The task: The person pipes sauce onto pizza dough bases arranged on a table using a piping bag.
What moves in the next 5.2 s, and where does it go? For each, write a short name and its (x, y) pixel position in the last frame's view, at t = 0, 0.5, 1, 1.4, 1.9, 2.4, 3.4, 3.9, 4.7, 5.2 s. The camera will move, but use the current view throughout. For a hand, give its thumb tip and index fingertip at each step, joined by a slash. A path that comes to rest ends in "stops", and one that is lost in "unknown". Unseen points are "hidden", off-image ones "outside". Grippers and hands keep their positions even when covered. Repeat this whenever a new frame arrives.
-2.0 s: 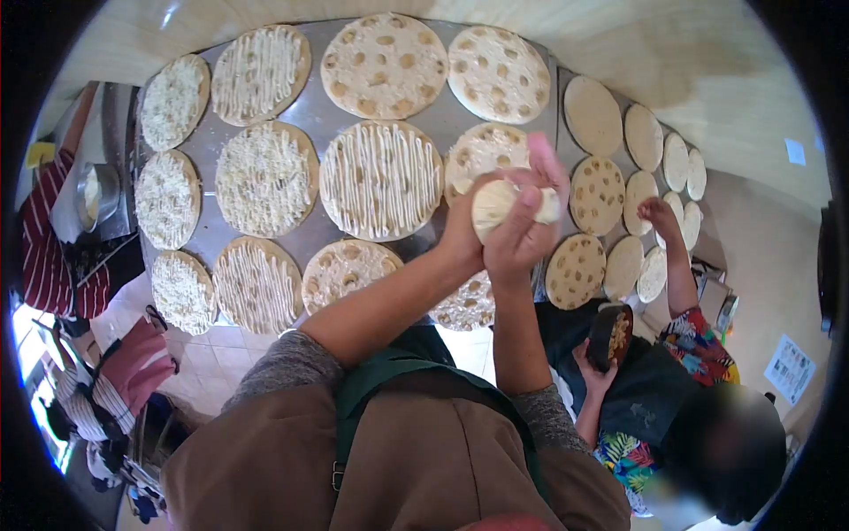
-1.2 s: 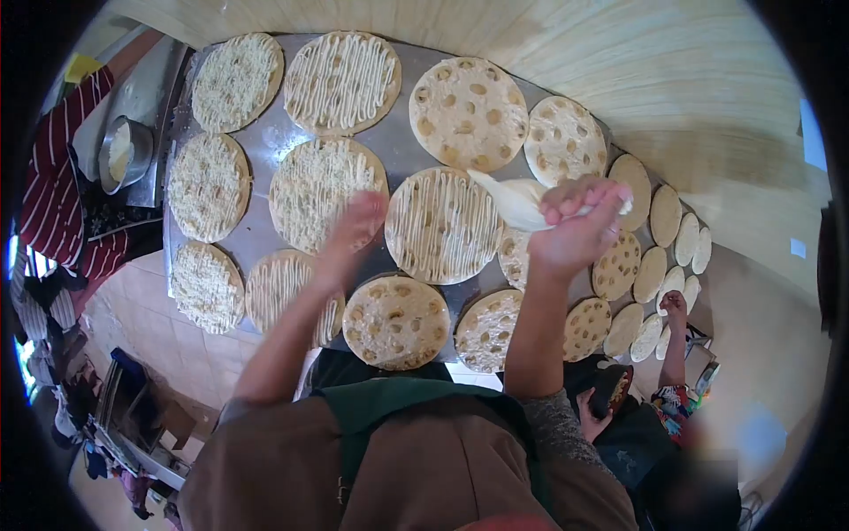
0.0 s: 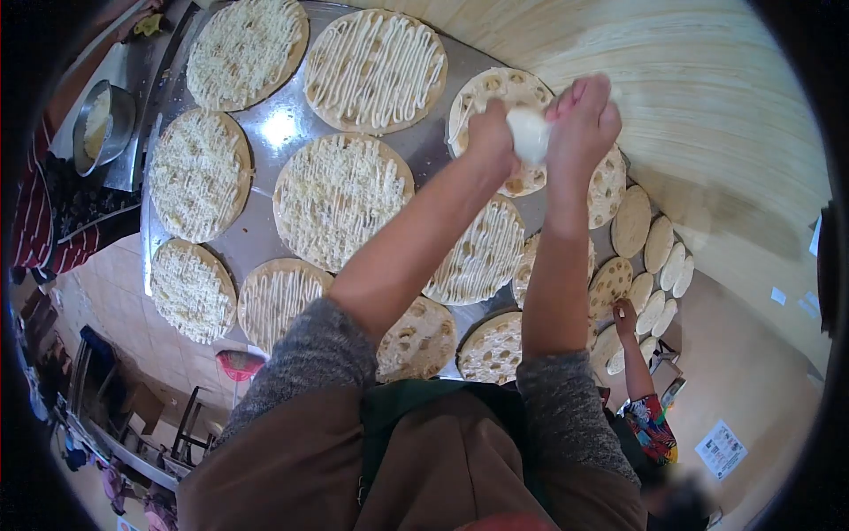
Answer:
piping bag of white sauce: (528, 135) (541, 118) (548, 146) (559, 159) (552, 152) (531, 182) (554, 158) (572, 125) (546, 232) (569, 193)
left hand: (499, 104)/(509, 110) (508, 91)/(524, 104) (521, 116)/(537, 117) (540, 121)/(564, 124) (533, 107)/(552, 118) (504, 137)/(524, 139) (518, 125)/(537, 132) (536, 98)/(552, 113) (512, 179)/(527, 191) (535, 152)/(542, 164)
right hand: (600, 77)/(572, 100) (610, 72)/(588, 94) (627, 107)/(599, 109) (604, 141)/(589, 118) (647, 126)/(613, 141) (603, 127)/(581, 150) (621, 124)/(602, 143) (635, 98)/(617, 121) (614, 182)/(597, 209) (632, 165)/(611, 186)

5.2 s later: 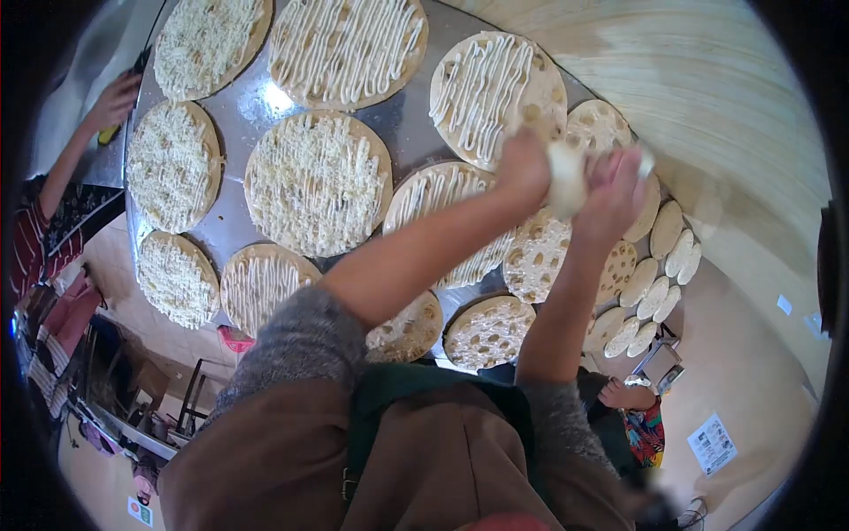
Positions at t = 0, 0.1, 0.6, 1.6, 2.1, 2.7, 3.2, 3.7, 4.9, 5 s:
piping bag of white sauce: (565, 178) (544, 226) (573, 187) (607, 126) (607, 150) (607, 152) (593, 190) (587, 210) (414, 395) (396, 407)
left hand: (530, 128)/(539, 140) (513, 164)/(525, 174) (552, 124)/(564, 138) (562, 90)/(576, 108) (564, 103)/(575, 118) (566, 106)/(576, 123) (557, 141)/(570, 154) (553, 158)/(565, 171) (410, 346)/(417, 353) (389, 353)/(398, 363)
right hand: (641, 154)/(614, 176) (626, 185)/(599, 208) (655, 167)/(625, 189) (679, 99)/(655, 118) (676, 126)/(653, 141) (675, 133)/(656, 151) (663, 168)/(640, 188) (661, 187)/(636, 205) (479, 392)/(461, 408) (439, 403)/(428, 418)

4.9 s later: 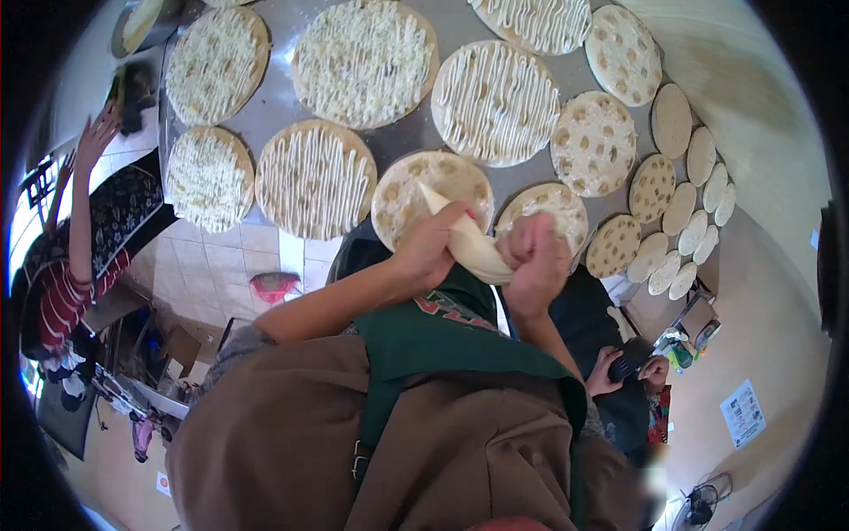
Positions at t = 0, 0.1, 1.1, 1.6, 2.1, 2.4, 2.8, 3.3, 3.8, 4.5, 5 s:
piping bag of white sauce: (474, 247) (452, 268) (432, 256) (437, 258) (430, 313) (478, 332) (433, 319) (445, 251) (455, 233) (463, 251) (476, 236)
left hand: (466, 198)/(473, 210) (442, 213)/(451, 226) (410, 208)/(424, 205) (414, 213)/(428, 214) (367, 266)/(379, 247) (214, 325)/(207, 320) (416, 250)/(447, 257) (416, 201)/(435, 206) (422, 185)/(439, 190) (429, 207)/(445, 208) (441, 190)/(454, 191)
right hand: (553, 218)/(533, 247) (510, 231)/(495, 263) (444, 229)/(445, 258) (453, 230)/(452, 256) (478, 274)/(472, 302) (549, 294)/(526, 323) (459, 306)/(454, 331) (467, 225)/(463, 255) (475, 203)/(472, 236) (479, 216)/(478, 246) (498, 206)/(493, 236)

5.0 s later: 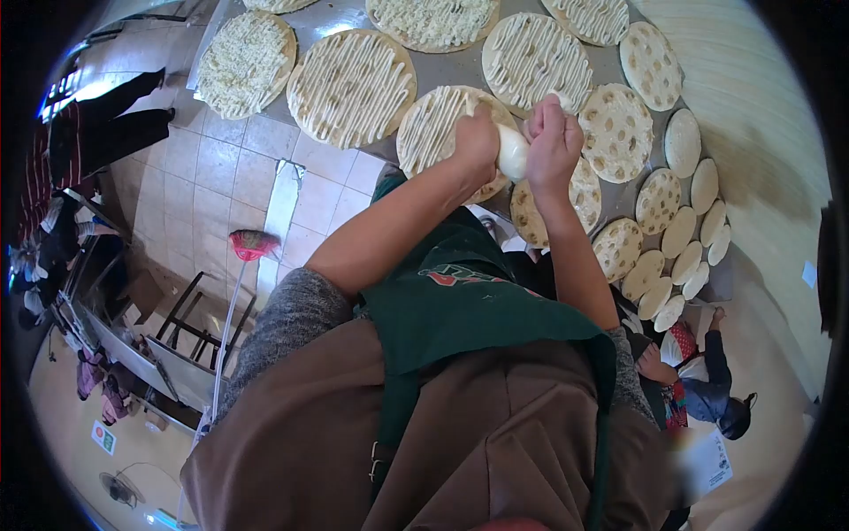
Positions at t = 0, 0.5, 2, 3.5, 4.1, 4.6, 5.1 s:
piping bag of white sauce: (512, 154) (512, 167) (497, 228) (544, 187) (517, 238) (524, 238) (520, 245)
left hand: (482, 112)/(490, 124) (481, 126)/(491, 139) (510, 193)/(512, 196) (522, 148)/(530, 165) (511, 190)/(513, 204) (513, 191)/(518, 206) (519, 205)/(529, 213)
right hand: (549, 105)/(540, 136) (551, 117)/(541, 147) (537, 182)/(525, 215) (584, 148)/(570, 178) (556, 192)/(545, 222) (563, 197)/(551, 226) (563, 217)/(546, 242)

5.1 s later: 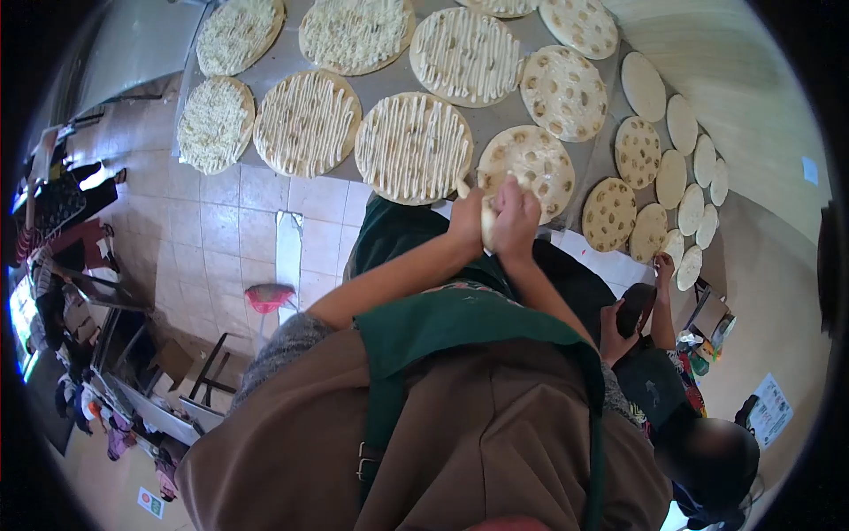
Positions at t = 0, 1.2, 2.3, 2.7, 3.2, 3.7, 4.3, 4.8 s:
piping bag of white sauce: (488, 222) (596, 87) (597, 125) (610, 86) (607, 105) (604, 145) (612, 141) (609, 169)
left hand: (482, 186)/(495, 192) (577, 71)/(579, 85) (579, 94)/(582, 111) (589, 60)/(591, 77) (586, 77)/(589, 94) (583, 112)/(586, 130) (591, 108)/(594, 128) (592, 130)/(590, 151)
right hand: (515, 177)/(507, 207) (632, 60)/(623, 80) (631, 93)/(622, 112) (646, 62)/(634, 78) (642, 78)/(633, 95) (640, 108)/(631, 126) (648, 108)/(638, 124) (645, 130)/(634, 147)

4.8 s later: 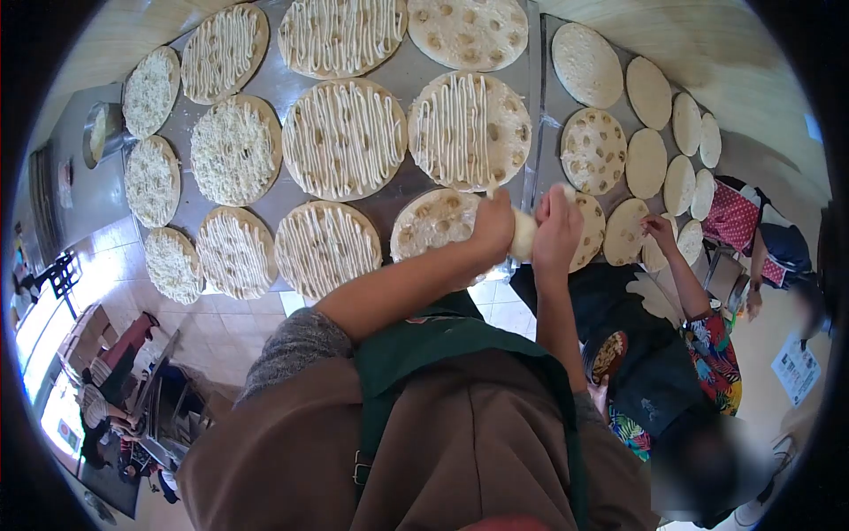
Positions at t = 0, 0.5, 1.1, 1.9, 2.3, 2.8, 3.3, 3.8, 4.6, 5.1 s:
piping bag of white sauce: (523, 234) (530, 230) (538, 229) (564, 162) (562, 194) (561, 217) (559, 193) (474, 1) (465, 53) (470, 57)
left hand: (502, 179)/(511, 198) (507, 177)/(515, 194) (515, 177)/(527, 195) (531, 121)/(544, 139) (534, 148)/(547, 163) (559, 179)/(569, 191) (542, 126)/(544, 139) outside (441, 23)/(466, 31) (454, 27)/(476, 36)
right hand: (561, 178)/(546, 209) (570, 177)/(559, 209) (579, 177)/(563, 204) (605, 125)/(591, 152) (602, 153)/(590, 181) (600, 185)/(585, 213) (634, 162)/(616, 192) outside outside outside

